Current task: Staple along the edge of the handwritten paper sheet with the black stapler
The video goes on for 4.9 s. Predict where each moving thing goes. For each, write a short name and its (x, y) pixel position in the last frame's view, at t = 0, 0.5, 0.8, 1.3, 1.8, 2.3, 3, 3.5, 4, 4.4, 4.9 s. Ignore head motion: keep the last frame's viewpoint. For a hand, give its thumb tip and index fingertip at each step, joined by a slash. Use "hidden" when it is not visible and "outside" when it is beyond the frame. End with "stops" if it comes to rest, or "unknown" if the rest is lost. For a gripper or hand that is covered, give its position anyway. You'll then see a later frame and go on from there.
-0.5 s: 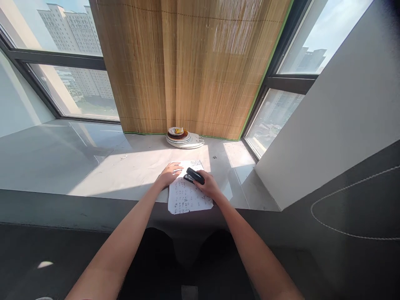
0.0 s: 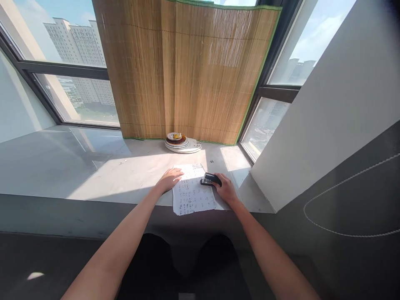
black stapler: (211, 180) (218, 178) (218, 176) (217, 176) (210, 174) (208, 173) (209, 172) (209, 173) (213, 173) (209, 174) (208, 174)
handwritten paper sheet: (193, 190) (193, 196) (194, 197) (199, 201) (201, 201) (200, 200) (198, 200) (199, 200) (198, 199) (198, 203) (198, 203)
left hand: (180, 178)/(185, 176) (190, 184)/(193, 180) (207, 193)/(213, 184) (211, 194)/(216, 183) (212, 194)/(214, 182) (205, 191)/(209, 181) (204, 191)/(209, 181) (207, 192)/(213, 182) (204, 189)/(209, 179) (205, 194)/(212, 183) (207, 193)/(213, 183)
right hand: (214, 182)/(212, 175) (221, 179)/(218, 173) (221, 179)/(218, 172) (219, 178)/(215, 169) (214, 177)/(207, 168) (214, 177)/(207, 168) (214, 176)/(207, 167) (214, 176)/(207, 168) (219, 175)/(213, 166) (215, 176)/(207, 167) (215, 176)/(207, 169)

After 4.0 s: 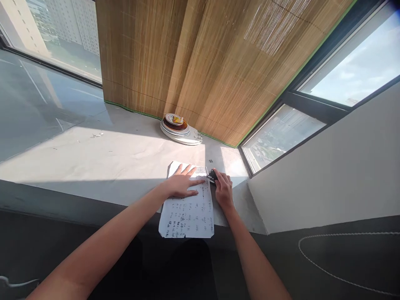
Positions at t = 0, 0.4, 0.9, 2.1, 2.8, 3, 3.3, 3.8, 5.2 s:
black stapler: (212, 177) (208, 178) (206, 177) (206, 176) (216, 173) (218, 172) (219, 173) (219, 174) (196, 182)
handwritten paper sheet: (188, 203) (188, 208) (187, 208) (188, 206) (183, 195) (184, 191) (184, 191) (184, 191) (191, 188)
left hand: (198, 194)/(205, 182) (199, 200)/(208, 188) (201, 199)/(209, 188) (201, 199)/(209, 188) (187, 172)/(188, 168) (160, 171)/(160, 161) (153, 172)/(154, 162) (156, 172)/(156, 161) (139, 169)/(141, 157)
right hand: (218, 180)/(213, 168) (214, 181)/(209, 169) (213, 181)/(207, 170) (214, 182)/(206, 171) (219, 179)/(223, 169) (219, 179)/(221, 174) (220, 179)/(221, 176) (221, 178)/(222, 174) (198, 161)/(199, 156)

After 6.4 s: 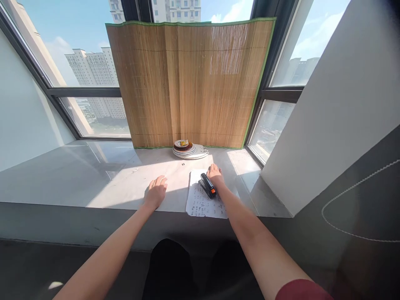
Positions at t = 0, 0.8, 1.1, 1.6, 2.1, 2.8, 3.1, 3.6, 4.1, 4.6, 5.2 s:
black stapler: (208, 186) (207, 183) (208, 184) (207, 186) (206, 185) (194, 188) (206, 183) (212, 185) stops
left hand: (167, 185)/(169, 179) (194, 195)/(197, 187) (195, 196)/(196, 188) (196, 196)/(194, 184) (196, 197)/(192, 184) (177, 180)/(187, 177) (181, 184)/(184, 180) (195, 190)/(195, 184) (193, 188)/(195, 185) (180, 190)/(178, 184) (179, 189)/(178, 185)
right hand: (210, 171)/(211, 165) (206, 189)/(206, 182) (212, 188)/(211, 181) (215, 186)/(218, 189) (207, 188)/(206, 181) (199, 194)/(190, 194) (208, 184)/(207, 179) (194, 194)/(192, 189) (197, 190)/(194, 191) (231, 176)/(230, 178) (237, 185)/(235, 184)

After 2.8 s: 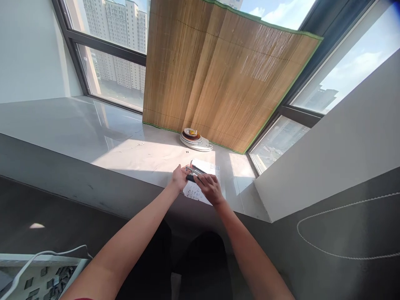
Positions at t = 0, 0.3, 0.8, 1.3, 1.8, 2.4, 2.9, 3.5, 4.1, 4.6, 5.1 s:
black stapler: (197, 174) (209, 172) (215, 176) (215, 176) (215, 176) (215, 176) (215, 176) (215, 176) (212, 175) (213, 180) (213, 181)
strip of staples: (191, 163) (191, 163) (191, 163) (191, 163) (191, 163) (191, 163) hidden hidden hidden (187, 169) (194, 174)
left hand: (181, 163)/(190, 163) (183, 168)/(186, 165) (198, 176)/(196, 171) (196, 174)/(196, 172) (180, 173)/(179, 167) (180, 172)/(179, 169) (188, 156)/(189, 151) (179, 170)/(183, 167) (186, 172)/(188, 170) (187, 170)/(189, 170) (195, 174)/(195, 174)
right hand: (200, 181)/(191, 178) (209, 175)/(209, 170) (195, 179)/(194, 175) (199, 176)/(196, 177) (228, 174)/(226, 176) (231, 183)/(230, 182) (230, 183)/(228, 184) (231, 184)/(229, 184) (207, 179)/(208, 174) stops

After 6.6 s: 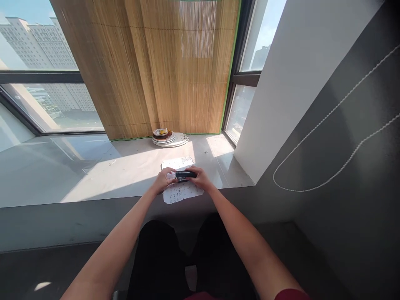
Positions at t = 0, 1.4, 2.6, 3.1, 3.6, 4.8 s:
black stapler: (185, 175) (196, 160) (190, 160) (188, 161) (187, 161) (198, 156)
left hand: (179, 179)/(177, 174) (199, 183)/(202, 176) (190, 177)/(195, 169) (190, 176)/(196, 169) (190, 176)/(196, 169) (189, 176)/(191, 165)
right hand: (185, 177)/(183, 172) (202, 163)/(195, 157) (199, 162)/(192, 157) (200, 164)/(191, 157) (201, 164)/(191, 158) (207, 159)/(205, 152)

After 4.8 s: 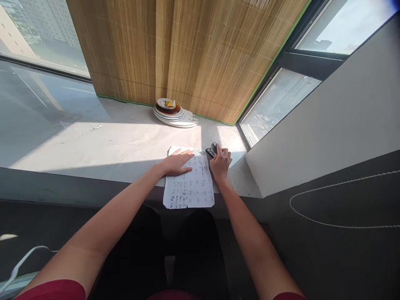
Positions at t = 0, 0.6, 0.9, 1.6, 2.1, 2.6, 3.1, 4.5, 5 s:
black stapler: (212, 151) (218, 153) (228, 153) (217, 174) (211, 174) stops
handwritten paper sheet: (189, 178) (188, 177) (188, 177) (203, 175) (202, 173) (193, 170) (153, 169) hidden (189, 168)
left hand: (192, 169)/(196, 156) (145, 154)/(141, 148) (131, 158)/(125, 150) (132, 154)/(127, 146) (131, 155)/(127, 147) (132, 155)/(127, 146) (130, 149)/(128, 146) (168, 163)/(174, 155) (172, 166)/(176, 158)
right hand: (217, 154)/(216, 144) (214, 155)/(216, 147) (218, 152)/(220, 148) (213, 159)/(210, 161) (210, 149)/(211, 143) (198, 147)/(199, 142) (157, 141)/(160, 131) unknown

